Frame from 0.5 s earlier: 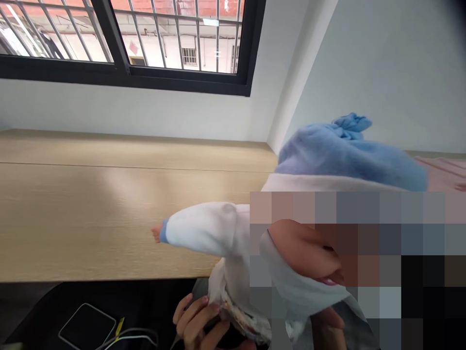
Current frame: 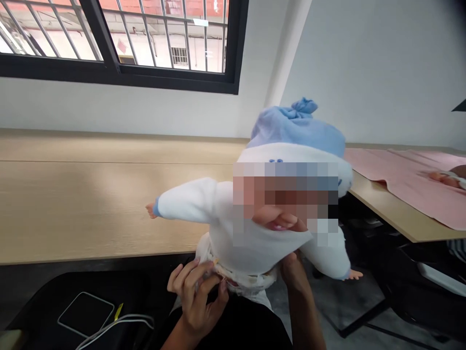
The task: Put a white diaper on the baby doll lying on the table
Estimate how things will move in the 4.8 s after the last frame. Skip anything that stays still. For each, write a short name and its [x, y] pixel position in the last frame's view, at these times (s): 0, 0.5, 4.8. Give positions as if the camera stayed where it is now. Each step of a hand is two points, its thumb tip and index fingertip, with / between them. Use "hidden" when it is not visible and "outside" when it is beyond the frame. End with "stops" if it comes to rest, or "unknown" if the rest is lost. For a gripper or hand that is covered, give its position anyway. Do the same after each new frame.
baby doll in white outfit: [251, 243] [249, 233] [222, 177]
white printed diaper: [234, 277] [230, 268] [232, 279]
right hand: [277, 247]/[270, 225] [282, 232]/[273, 218] [247, 322]/[236, 270]

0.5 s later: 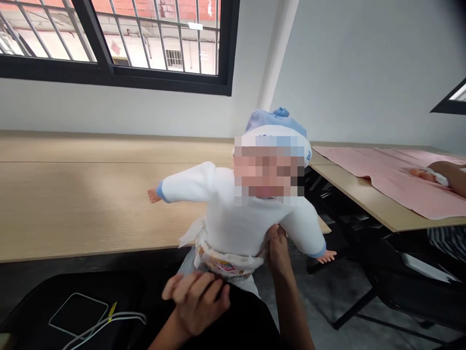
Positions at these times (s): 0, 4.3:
baby doll in white outfit: [239, 226] [214, 175]
right hand: [270, 224]/[263, 213] [237, 306]/[226, 261]

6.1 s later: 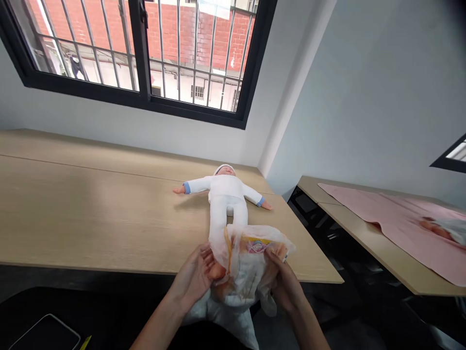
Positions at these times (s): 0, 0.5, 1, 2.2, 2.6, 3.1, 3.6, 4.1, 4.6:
white printed diaper: [251, 262] [264, 261] [354, 210] hidden hidden hidden hidden [222, 231] [222, 231]
left hand: [211, 245]/[218, 245] [206, 234]/[238, 239] [197, 222]/[232, 221] [225, 192]/[252, 207] [214, 225]/[234, 235] [222, 234]/[241, 243] [206, 256]/[237, 262] [227, 320]/[234, 282] [215, 247]/[221, 228]
right hand: [266, 250]/[257, 246] [284, 242]/[275, 239] [364, 207]/[366, 200] unknown

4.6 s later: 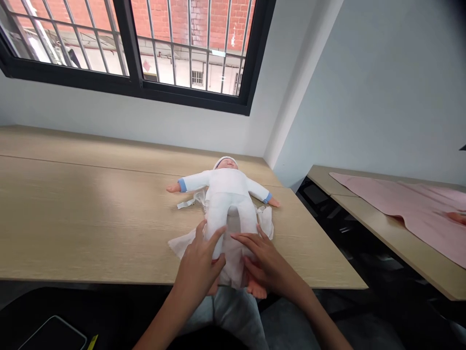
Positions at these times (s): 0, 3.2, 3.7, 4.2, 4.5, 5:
white printed diaper: [230, 238] [231, 195] [236, 193] [229, 196] stops
left hand: [219, 253]/[226, 230] [215, 182]/[208, 190] [242, 187]/[242, 188] [250, 209]/[257, 210] [257, 216]/[255, 212] [255, 214]/[253, 211]
right hand: [250, 257]/[230, 238] [246, 187]/[245, 194] [257, 224]/[257, 215] [250, 194]/[251, 197] [250, 192]/[248, 189] [257, 214]/[261, 219]

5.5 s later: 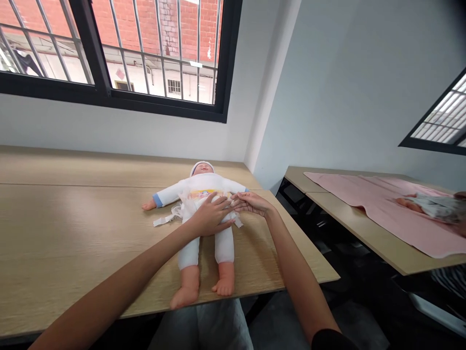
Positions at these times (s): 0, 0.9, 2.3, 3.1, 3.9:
left hand: [235, 221]/[237, 212] [235, 220]/[234, 203] [226, 201]/[223, 202] [242, 222]/[231, 207] [238, 228]/[233, 211]
right hand: [236, 194]/[231, 201] [236, 205]/[239, 209] [236, 197]/[236, 201] [237, 195]/[238, 197] [230, 197]/[231, 195]

